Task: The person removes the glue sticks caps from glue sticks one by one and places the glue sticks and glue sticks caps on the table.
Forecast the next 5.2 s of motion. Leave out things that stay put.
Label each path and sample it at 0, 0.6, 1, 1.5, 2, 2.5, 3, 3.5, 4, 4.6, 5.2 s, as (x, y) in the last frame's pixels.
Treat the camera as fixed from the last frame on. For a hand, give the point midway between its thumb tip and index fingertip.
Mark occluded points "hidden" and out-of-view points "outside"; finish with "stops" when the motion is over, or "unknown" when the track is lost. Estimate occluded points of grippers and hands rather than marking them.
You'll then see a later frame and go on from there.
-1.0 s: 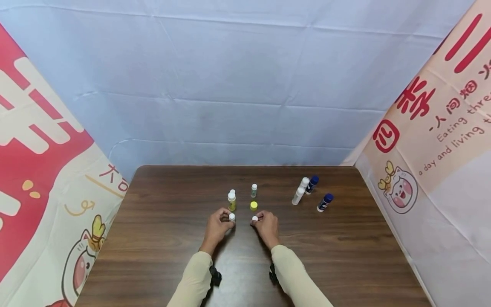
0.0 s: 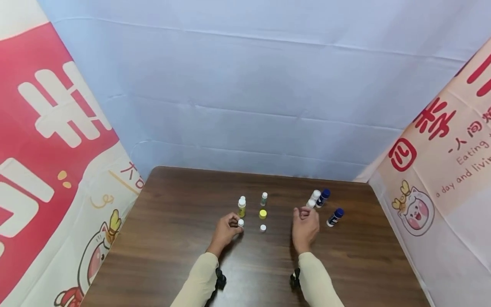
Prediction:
white glue stick: (309, 206) (307, 208) (299, 211) (284, 212) (276, 212) (273, 212) (268, 210) (259, 213) stops
translucent cap: (311, 202) (309, 204) (306, 206) (293, 205) (287, 205) (285, 205) (281, 203) (273, 206) stops
left hand: (247, 227) (246, 225) (246, 225) (246, 224) (247, 222) (248, 217) (256, 214) (265, 214) stops
right hand: (304, 209) (312, 201) (310, 204) (297, 202) (291, 203) (288, 203) (285, 202) (278, 203) (276, 204) (278, 204) (282, 203)

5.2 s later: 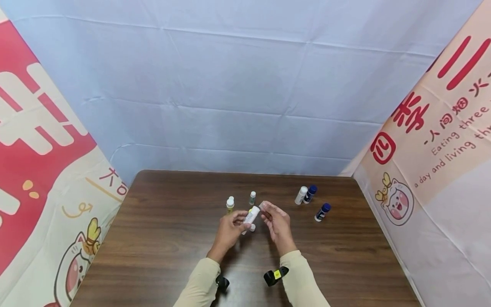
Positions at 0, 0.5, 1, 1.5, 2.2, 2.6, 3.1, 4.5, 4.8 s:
white glue stick: (250, 217) (240, 217) (231, 221) (228, 232) (228, 236) stops
translucent cap: (262, 206) (265, 209) (261, 217) (258, 226) (256, 232) (255, 233) (254, 234) stops
left hand: (255, 219) (245, 216) (238, 223) (235, 234) (235, 239) stops
right hand: (270, 204) (271, 207) (268, 215) (263, 225) (261, 232) (260, 233) (260, 234) (257, 237) (263, 230)

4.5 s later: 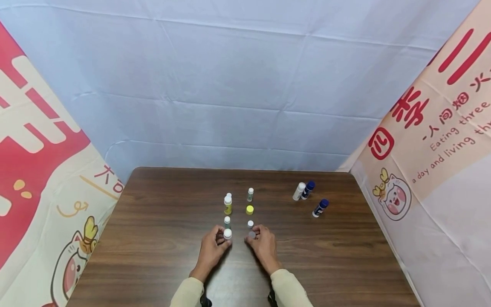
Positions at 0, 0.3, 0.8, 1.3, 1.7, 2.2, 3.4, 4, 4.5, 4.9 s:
right hand: (255, 234) (261, 227) (280, 212) (294, 202) (301, 197) (306, 193) (305, 187) (306, 189) (307, 192) (307, 193)

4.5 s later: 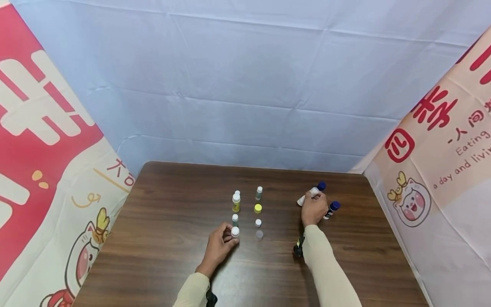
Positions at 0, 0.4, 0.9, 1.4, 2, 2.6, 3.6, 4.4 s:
white glue stick: (305, 198) (302, 199) (298, 200) (291, 202) (279, 202) (267, 207) (258, 212) (254, 206)
translucent cap: (314, 192) (314, 194) (311, 196) (303, 197) (291, 197) (279, 202) (268, 204) (271, 197)
left hand: (242, 236) (242, 236) (242, 235) (237, 228) (246, 221) (259, 214) (267, 211) (261, 206)
right hand: (318, 193) (318, 194) (314, 195) (308, 195) (297, 196) (285, 201) (274, 204) (276, 197)

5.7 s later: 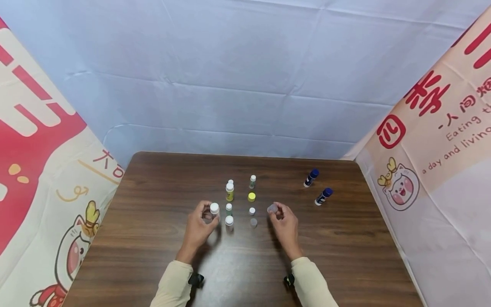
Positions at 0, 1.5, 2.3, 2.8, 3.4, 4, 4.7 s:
white glue stick: (215, 211) (214, 222) stops
translucent cap: (272, 209) (266, 220) stops
left hand: (222, 211) (221, 223) stops
right hand: (278, 208) (272, 219) (272, 222) (275, 220) (313, 202) (329, 192) (327, 191)

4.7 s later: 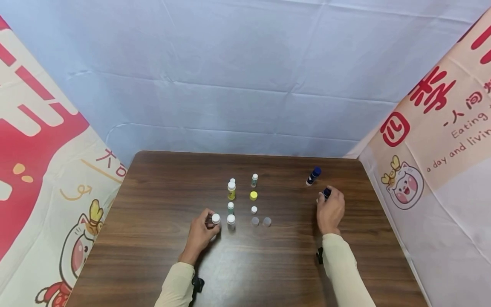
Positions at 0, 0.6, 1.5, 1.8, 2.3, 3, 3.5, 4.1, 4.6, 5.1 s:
blue glue stick with blue cap: (325, 194) (323, 198) (303, 198) (299, 200) (288, 202) (279, 209) (272, 211) stops
left hand: (223, 222) (223, 222) (223, 222) (223, 221) (221, 214) (252, 209) (278, 212) stops
right hand: (330, 190) (334, 191) (322, 195) (318, 197) (308, 198) (296, 200) (289, 202) (287, 203) stops

